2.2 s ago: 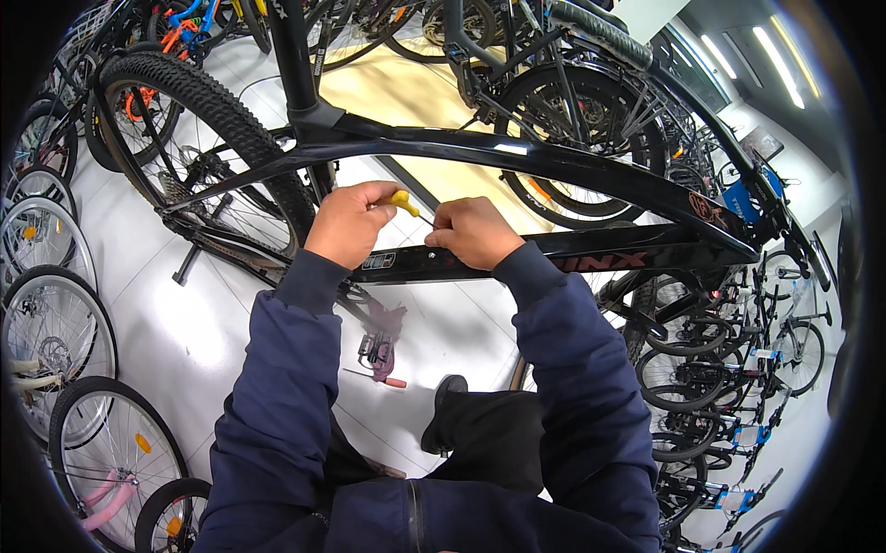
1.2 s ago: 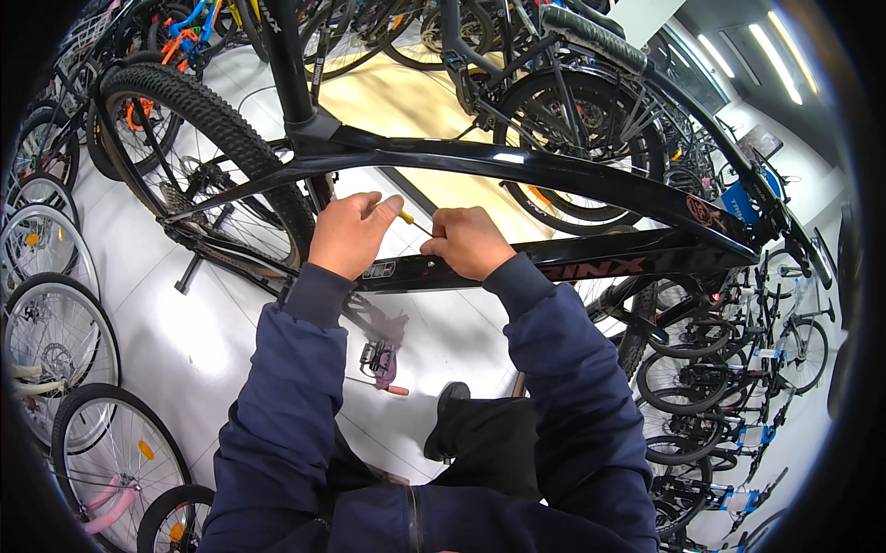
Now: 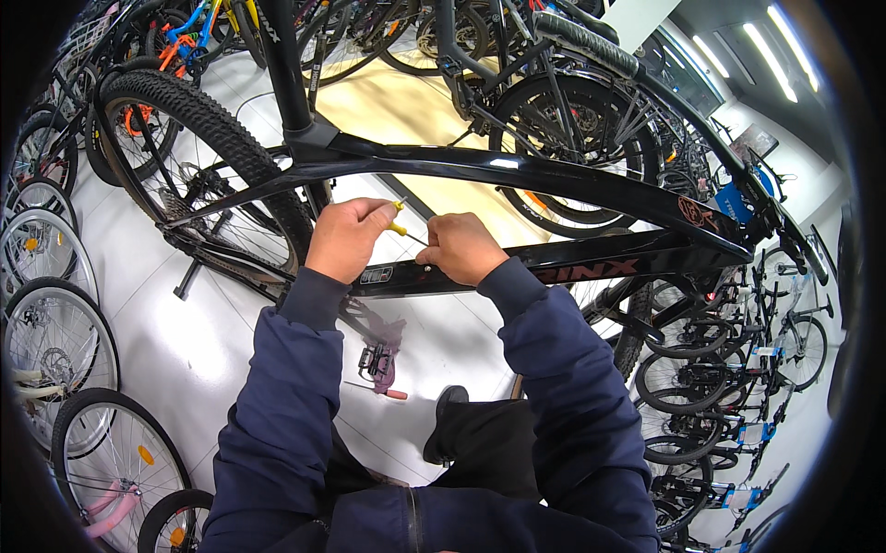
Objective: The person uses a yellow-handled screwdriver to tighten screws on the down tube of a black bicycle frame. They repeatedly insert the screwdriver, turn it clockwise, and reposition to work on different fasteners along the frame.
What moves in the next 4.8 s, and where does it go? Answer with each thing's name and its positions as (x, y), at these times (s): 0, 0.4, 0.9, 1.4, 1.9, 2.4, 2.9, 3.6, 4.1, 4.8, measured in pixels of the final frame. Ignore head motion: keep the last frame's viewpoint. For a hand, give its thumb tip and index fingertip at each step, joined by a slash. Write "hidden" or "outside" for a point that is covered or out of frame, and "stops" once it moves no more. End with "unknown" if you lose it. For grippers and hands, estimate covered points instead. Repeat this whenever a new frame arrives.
left hand: (391, 206)/(388, 207) (375, 189)/(390, 203) (387, 214)/(384, 214) (387, 211)/(387, 208) (373, 198)/(378, 216) (381, 197)/(369, 209) (380, 208)/(384, 195) (374, 206)/(376, 204) (383, 217)/(384, 214) (387, 219)/(394, 206)

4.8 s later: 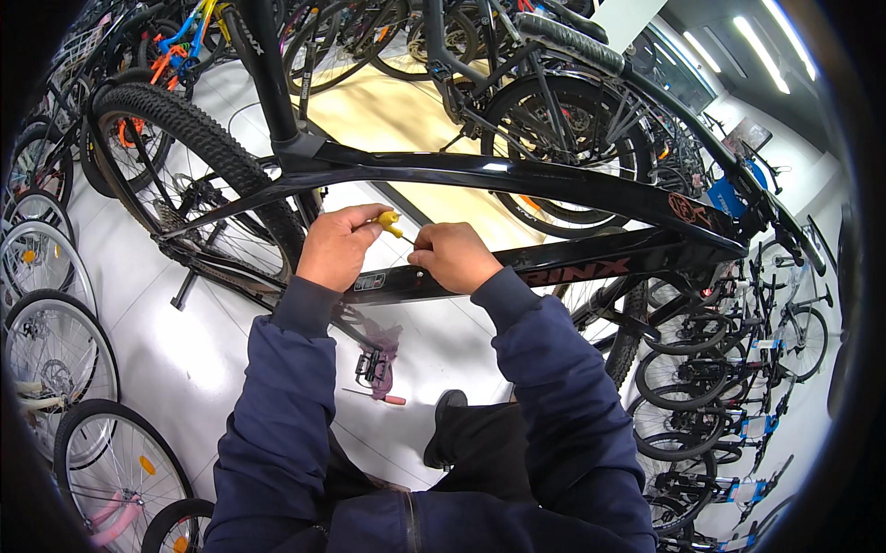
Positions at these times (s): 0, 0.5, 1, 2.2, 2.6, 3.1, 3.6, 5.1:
yellow T-handle screwdriver: (395, 229) (391, 233) (393, 233) (391, 232) (416, 261) (450, 339) (454, 333) (434, 343)
left hand: (377, 226)/(384, 213) (375, 212)/(376, 226) (384, 214)/(380, 221) (401, 220)/(382, 237) (422, 262)/(427, 251) (437, 300)/(437, 265) (419, 302)/(417, 284) (435, 269)/(433, 264)
right hand: (412, 259)/(426, 255) (412, 256)/(427, 255) (411, 256)/(425, 254) (418, 257)/(423, 261) (433, 290)/(432, 284) (444, 356)/(444, 351) (446, 352)/(444, 348) (432, 361)/(431, 356)

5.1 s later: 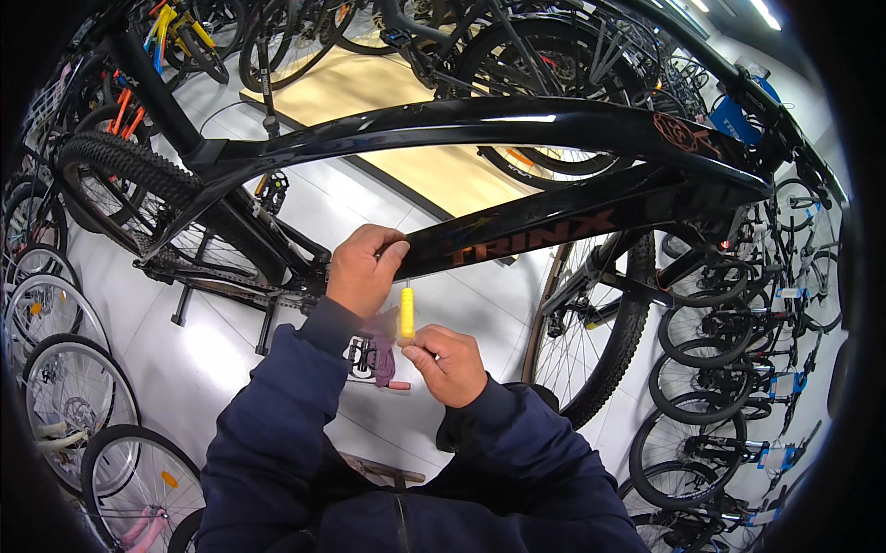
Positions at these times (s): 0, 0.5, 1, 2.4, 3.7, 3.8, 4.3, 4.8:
yellow T-handle screwdriver: (407, 330) (412, 333) (409, 332) (429, 303) (363, 233) (362, 234) (358, 236) (354, 237)
left hand: (398, 248)/(397, 243) (403, 241)/(395, 244) (400, 245)/(396, 245) (432, 297)/(441, 294) (298, 238)/(310, 234) (294, 233)/(305, 227) stops
right hand: (406, 351)/(406, 345) (410, 354)/(407, 345) (408, 353)/(405, 344) (420, 340)/(418, 338) (373, 233)/(376, 225) (371, 234)/(373, 225) (368, 237)/(370, 225) (360, 235)/(360, 232)

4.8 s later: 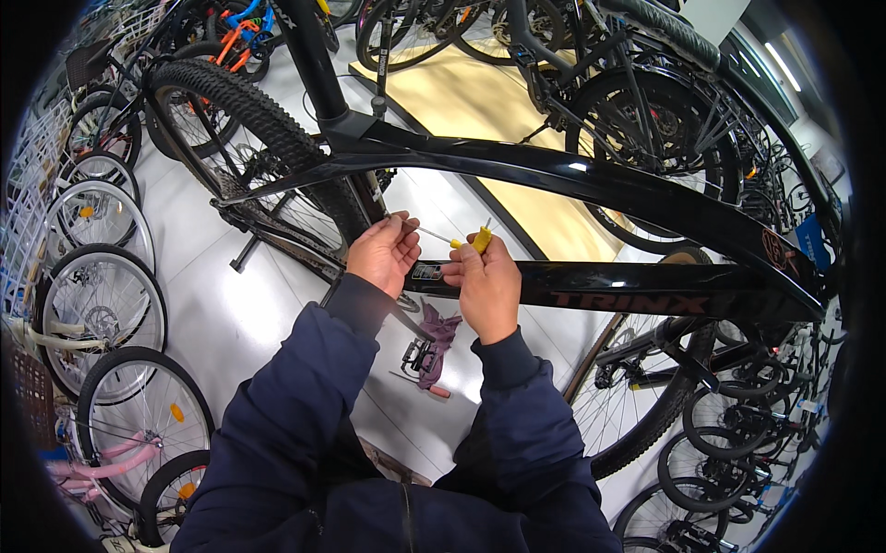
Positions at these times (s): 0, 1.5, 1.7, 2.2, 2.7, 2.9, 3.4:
yellow T-handle screwdriver: (457, 245) (481, 236) (477, 242) (475, 241) (443, 238) (427, 243) (458, 254)
left hand: (395, 217)/(405, 215) (427, 210)/(432, 214) (428, 213)/(434, 223) (396, 206)/(387, 184) (381, 215)/(378, 189) (379, 214)/(377, 189) (379, 208)/(362, 186)
right hand: (466, 245)/(464, 242) (498, 251)/(503, 221) (480, 250)/(481, 240) (479, 250)/(477, 248) (447, 249)/(456, 236) (430, 255)/(440, 240) (459, 258)/(464, 249)

